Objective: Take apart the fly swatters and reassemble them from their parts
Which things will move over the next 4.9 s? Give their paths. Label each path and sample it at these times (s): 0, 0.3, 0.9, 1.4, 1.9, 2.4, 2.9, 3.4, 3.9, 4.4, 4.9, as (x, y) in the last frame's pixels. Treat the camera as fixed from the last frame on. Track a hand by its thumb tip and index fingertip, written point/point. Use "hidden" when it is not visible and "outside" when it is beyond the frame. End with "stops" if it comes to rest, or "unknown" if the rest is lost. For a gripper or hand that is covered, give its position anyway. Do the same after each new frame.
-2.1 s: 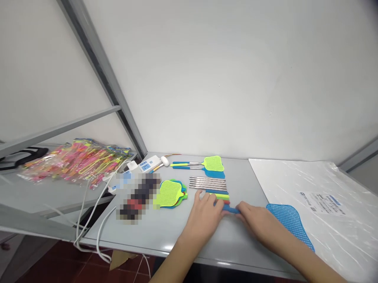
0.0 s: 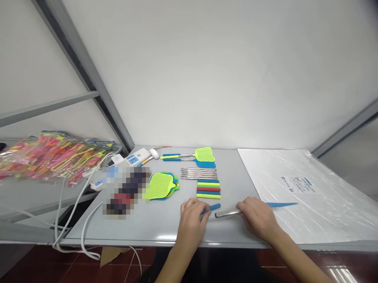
blue swatter head: (280, 204) (271, 206) (279, 210) (265, 206) (251, 234) (233, 222) (244, 172) (213, 167) (163, 182) (158, 187) (156, 185)
metal telescopic rod: (235, 212) (227, 219) (228, 211) (219, 222) (193, 208) (175, 212) (162, 209) (165, 224) (156, 224) (161, 220) (180, 223)
left hand: (208, 212)/(212, 211) (207, 203)/(211, 204) (195, 205)/(198, 200) (210, 221)/(216, 210) (205, 215)/(203, 218) (194, 217)/(200, 218) (178, 203)/(178, 211) (192, 220)/(175, 232) (182, 222)/(168, 226) (181, 228)/(168, 227) (184, 216)/(185, 225)
right hand: (241, 210)/(237, 209) (237, 217)/(229, 215) (239, 211)/(230, 209) (224, 219)/(217, 213) (211, 228)/(221, 222) (217, 220)/(220, 214) (245, 179)/(244, 185) (215, 167)/(216, 163) (169, 169)/(177, 174) (163, 184)/(174, 191) (177, 194)/(170, 181)

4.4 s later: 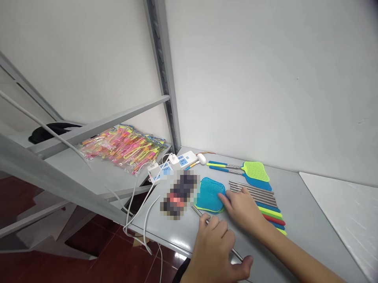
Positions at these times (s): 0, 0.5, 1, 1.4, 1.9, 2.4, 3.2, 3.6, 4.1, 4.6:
metal telescopic rod: (219, 234) (248, 250) (260, 178) (254, 181) (251, 182) stops
lime green swatter head: (255, 171) (255, 171) (255, 171) (255, 171) (255, 171) (258, 166) (363, 233) outside outside outside
lime green handle grip: (217, 165) (217, 165) (217, 165) (217, 165) (217, 165) (217, 165) (275, 190) (291, 211) (323, 254) (241, 238)
metal telescopic rod: (233, 167) (233, 167) (233, 167) (233, 167) (233, 167) (231, 166) (302, 205) (312, 225) (345, 262) (358, 222)
left hand: (247, 257)/(230, 248) (255, 245)/(257, 257) (237, 162)/(242, 165) (263, 190)/(259, 179) (268, 203)/(256, 182) (272, 205)/(257, 184) (277, 189)/(269, 176) (318, 226)/(298, 220) (324, 260)/(300, 242) (270, 237)/(251, 257)
right hand: (221, 193)/(228, 203) (243, 213)/(235, 195) (284, 193)/(275, 191) (263, 182)/(257, 183) (259, 177)/(254, 179) (237, 165)/(238, 166) (313, 211)/(306, 207) (328, 236)/(328, 248) (345, 266)/outside (368, 237)/(364, 239)

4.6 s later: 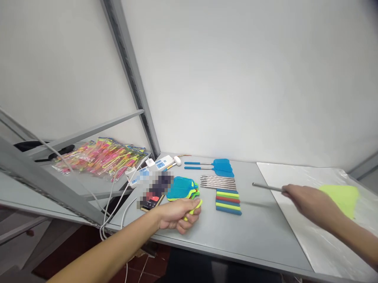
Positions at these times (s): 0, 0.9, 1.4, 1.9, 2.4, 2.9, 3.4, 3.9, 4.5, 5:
lime green swatter head: (340, 200) (316, 226) (314, 216) (315, 218) (306, 216) (300, 213) (297, 213) (298, 214) (299, 215) (294, 212)
lime green handle grip: (194, 209) (233, 211) (232, 210) (233, 212) (230, 210) (230, 212) stops
metal telescopic rod: (279, 189) (259, 224) (259, 217) (259, 219) (254, 214) (253, 216) (252, 218) (253, 218) (253, 219) (248, 221)
left hand: (209, 203)/(201, 222) (222, 212)/(226, 209) (222, 211)/(224, 201) (222, 213)/(225, 206) (218, 210)/(221, 208) (219, 212)/(221, 205) (220, 215)/(222, 209) (222, 212)/(224, 212) (222, 214)/(224, 211) (240, 226)/(242, 217)
right hand: (281, 197)/(281, 200) (268, 226)/(263, 221) (277, 222)/(261, 212) (275, 222)/(261, 215) (268, 218)/(256, 212) (267, 219)/(254, 214) (266, 220)/(254, 215) (264, 219)/(255, 214) (262, 219)/(255, 214) (255, 223)/(245, 217)

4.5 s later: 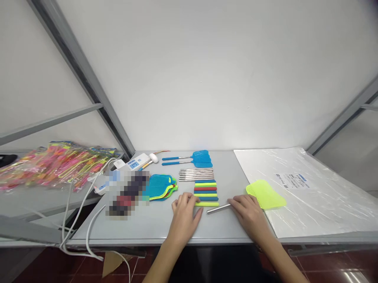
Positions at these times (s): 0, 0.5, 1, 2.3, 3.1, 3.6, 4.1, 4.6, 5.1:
lime green swatter head: (266, 194) (260, 193) (228, 196) (219, 159) (153, 187) (157, 186) stops
metal telescopic rod: (226, 206) (219, 209) (199, 207) (137, 221) (172, 220) (184, 210) (196, 166) stops
left hand: (198, 207)/(200, 204) (212, 216)/(215, 207) (192, 211)/(194, 211) (156, 203)/(160, 208) (189, 225)/(181, 224) (200, 215)/(189, 218) (184, 156)/(184, 159) (201, 172)/(197, 164) (204, 177)/(198, 167)
right hand: (235, 204)/(229, 201) (227, 210)/(219, 206) (221, 211)/(217, 183) (216, 166)/(213, 168) (159, 184)/(156, 187) (173, 190)/(166, 189) (206, 170)/(208, 173) (202, 164)/(200, 167) (200, 164)/(196, 165)

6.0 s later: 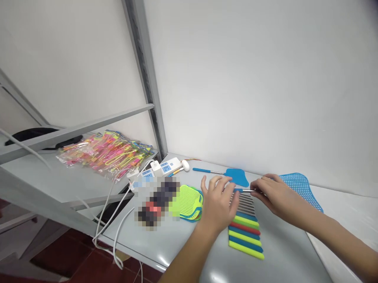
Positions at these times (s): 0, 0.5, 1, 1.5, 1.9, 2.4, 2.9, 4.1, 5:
blue swatter head: (300, 191) outside outside outside outside (376, 252) (332, 240) outside outside
blue handle grip: (235, 189) (264, 263) outside outside outside outside (263, 254) outside (256, 256)
metal telescopic rod: (252, 190) (289, 271) outside outside outside outside (278, 251) (351, 257) (301, 281)
left hand: (239, 195)/(239, 191) (275, 272)/(265, 270) outside outside outside outside (260, 262)/(257, 265) outside (246, 254)/(247, 250)
right hand: (254, 193)/(254, 194) (291, 282)/outside outside outside outside outside (282, 254)/(278, 257) (375, 264)/(357, 261) (319, 277)/(312, 274)

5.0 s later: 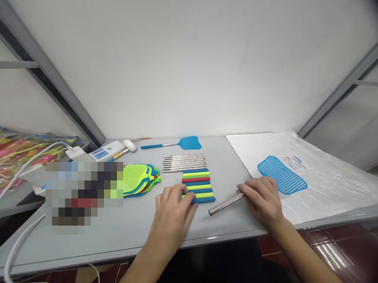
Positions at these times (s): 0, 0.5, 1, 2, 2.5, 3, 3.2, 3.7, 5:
blue swatter head: (282, 175) (274, 180) (275, 182) (278, 183) (279, 187) (242, 188) (253, 214) (216, 263) (208, 218)
blue handle grip: (203, 200) (197, 204) (197, 202) (197, 207) (197, 207) (197, 207) (197, 207) (197, 207) hidden
metal telescopic rod: (234, 200) (228, 198) (228, 197) (227, 202) (219, 214) (192, 253) (185, 267) outside (117, 244)
left hand: (193, 202)/(195, 199) (190, 205)/(185, 189) (188, 204)/(185, 195) (202, 212)/(194, 189) (216, 222)/(213, 217) (188, 270)/outside (177, 281)/outside outside (180, 237)/(175, 244)
right hand: (244, 189)/(238, 189) (238, 192)/(233, 190) (235, 194)/(232, 192) (233, 197)/(232, 198) (228, 210)/(220, 206) (226, 261)/(213, 248) (249, 220)/(257, 179) (221, 278)/(211, 252) (208, 224)/(208, 214)

